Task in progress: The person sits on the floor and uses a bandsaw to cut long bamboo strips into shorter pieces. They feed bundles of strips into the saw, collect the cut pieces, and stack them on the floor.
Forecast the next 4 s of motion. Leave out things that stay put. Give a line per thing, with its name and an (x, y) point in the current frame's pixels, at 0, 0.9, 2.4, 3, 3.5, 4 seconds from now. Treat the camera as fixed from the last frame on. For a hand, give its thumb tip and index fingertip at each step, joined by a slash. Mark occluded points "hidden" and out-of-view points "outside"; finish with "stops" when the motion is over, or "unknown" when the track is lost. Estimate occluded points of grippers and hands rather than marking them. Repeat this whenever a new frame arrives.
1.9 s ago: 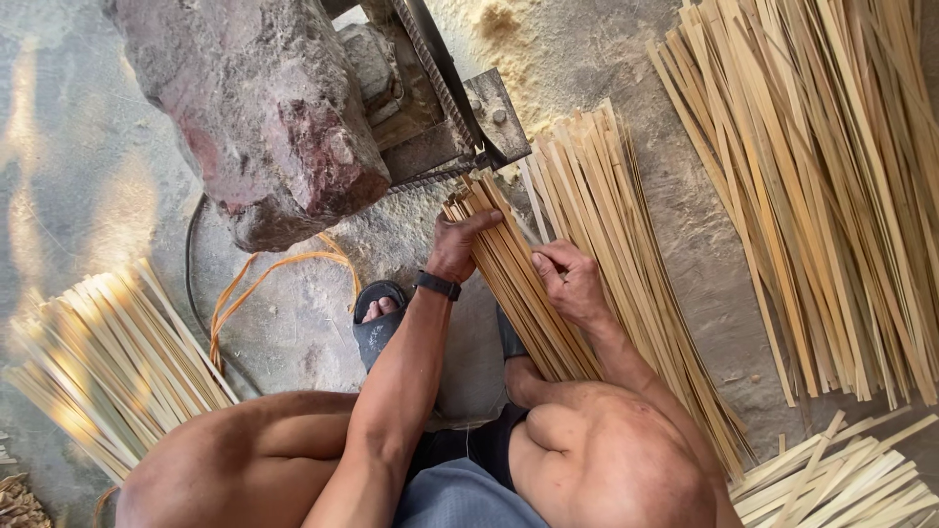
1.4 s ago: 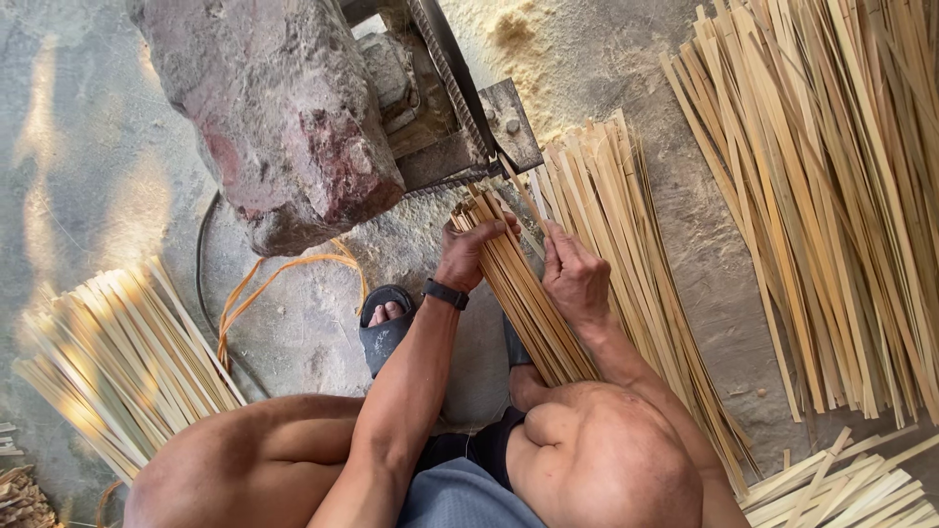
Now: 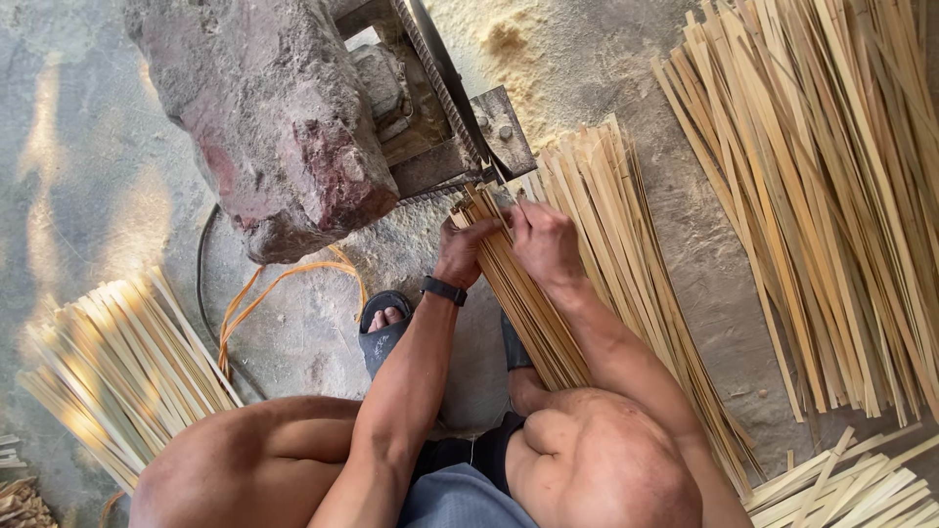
right hand: (517, 209)/(515, 210) (513, 201)/(512, 201) (540, 260)/(542, 249) (532, 225)/(532, 222) (525, 217)/(527, 209) (540, 269)/(544, 253)

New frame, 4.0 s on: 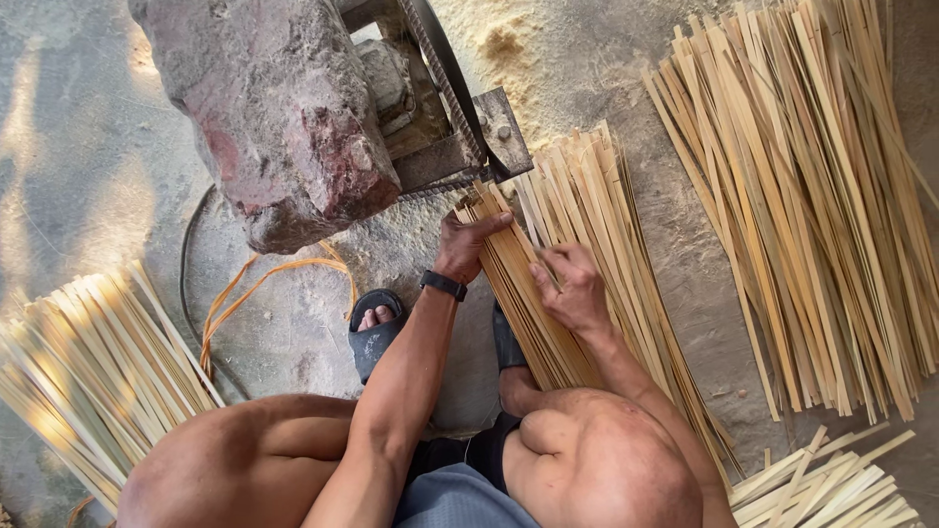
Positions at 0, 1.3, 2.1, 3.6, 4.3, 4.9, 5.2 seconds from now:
right hand: (535, 266)/(538, 251) (505, 198)/(508, 191) (505, 196)/(507, 193) (538, 237)/(537, 230) (523, 257)/(528, 244) (535, 226)/(534, 220) (534, 236)/(532, 234)

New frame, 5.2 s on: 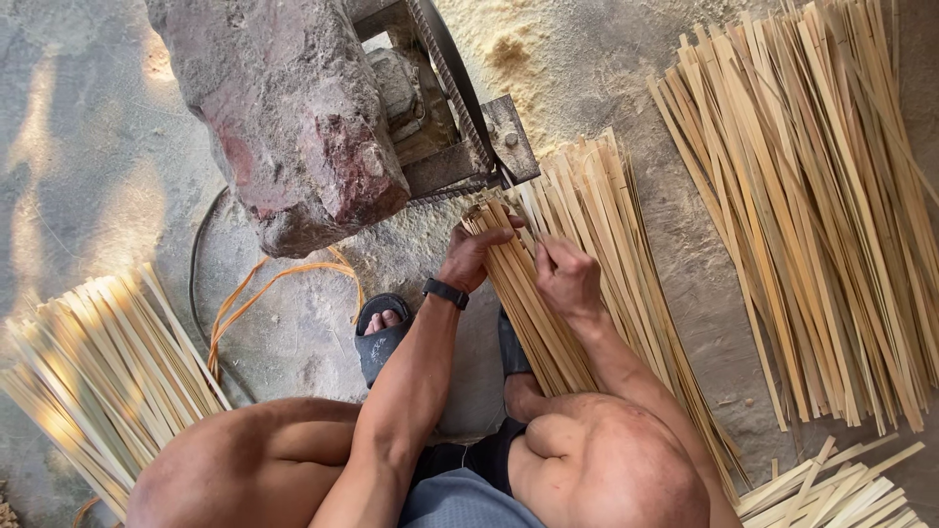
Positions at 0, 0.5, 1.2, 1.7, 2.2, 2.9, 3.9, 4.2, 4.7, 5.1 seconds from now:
left hand: (508, 233)/(510, 216) (515, 233)/(510, 227) (512, 231)/(502, 229) (507, 229)/(506, 229) (512, 229)/(509, 222) (512, 231)/(506, 220) (502, 247)/(502, 230) stops
right hand: (541, 244)/(539, 242) (549, 254)/(555, 242) (526, 227)/(527, 222) (527, 228)/(530, 218) (545, 280)/(548, 261) (547, 274)/(563, 258) (517, 214)/(519, 217) (536, 288)/(541, 276) (519, 220)/(522, 210) (547, 286)/(558, 262)

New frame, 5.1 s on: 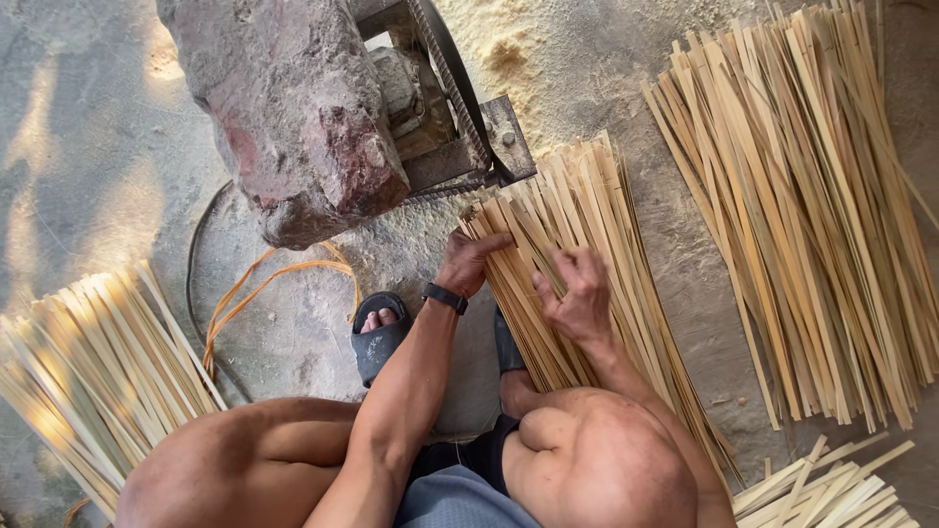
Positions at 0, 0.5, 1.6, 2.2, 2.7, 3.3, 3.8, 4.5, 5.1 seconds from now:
left hand: (507, 238)/(504, 227) (503, 235)/(504, 228) (512, 243)/(510, 224) (513, 232)/(512, 220) (512, 236)/(510, 227) (512, 237)/(509, 224) (497, 221)/(500, 215) (498, 228)/(500, 226) (510, 223)/(512, 217)
right hand: (543, 279)/(554, 255) (515, 203)/(515, 197) (533, 225)/(534, 218) (537, 269)/(537, 262) (519, 216)/(519, 230) (543, 275)/(544, 267) (545, 256)/(545, 239) (530, 234)/(532, 225) (545, 270)/(551, 256)

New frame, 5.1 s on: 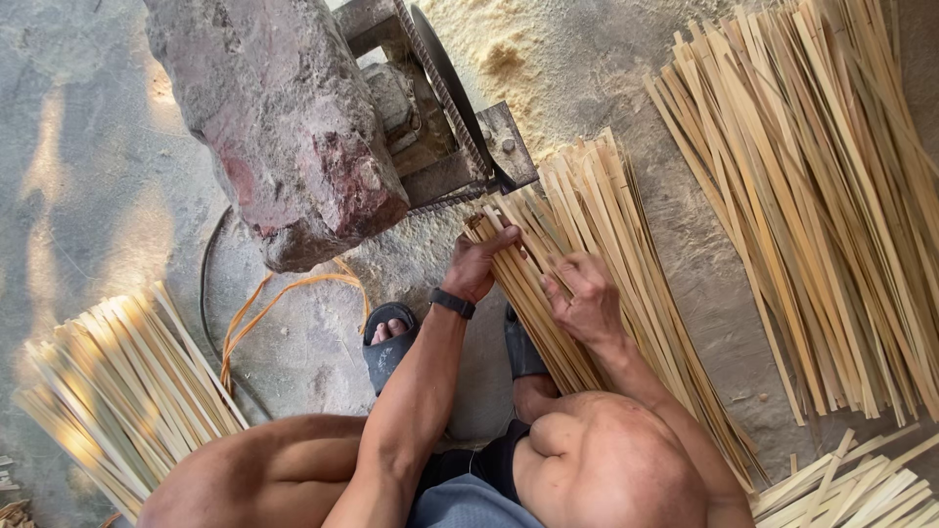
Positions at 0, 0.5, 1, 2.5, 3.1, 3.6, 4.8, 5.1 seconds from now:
right hand: (549, 278)/(555, 263) (513, 214)/(512, 212) (534, 239)/(537, 233) (519, 221)/(522, 235) (544, 268)/(544, 258) (513, 213)/(516, 201) (547, 286)/(554, 276) (532, 218)/(532, 204)

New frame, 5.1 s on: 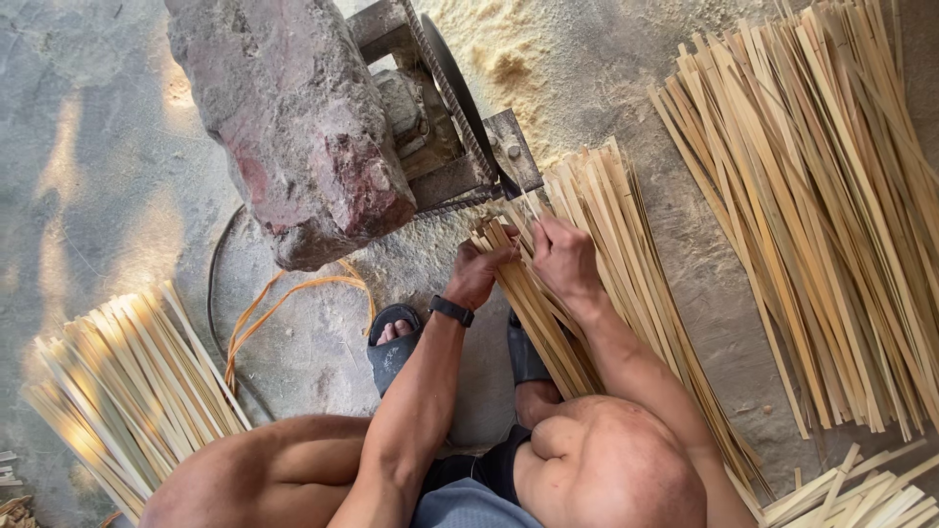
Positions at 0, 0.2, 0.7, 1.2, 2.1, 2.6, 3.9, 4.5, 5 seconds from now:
right hand: (537, 224)/(538, 211) (553, 247)/(548, 244) (521, 217)/(523, 228) (547, 252)/(550, 248) (535, 237)/(535, 231) (553, 283)/(555, 268) (535, 229)/(535, 228) (526, 221)/(528, 217) (552, 265)/(551, 258)

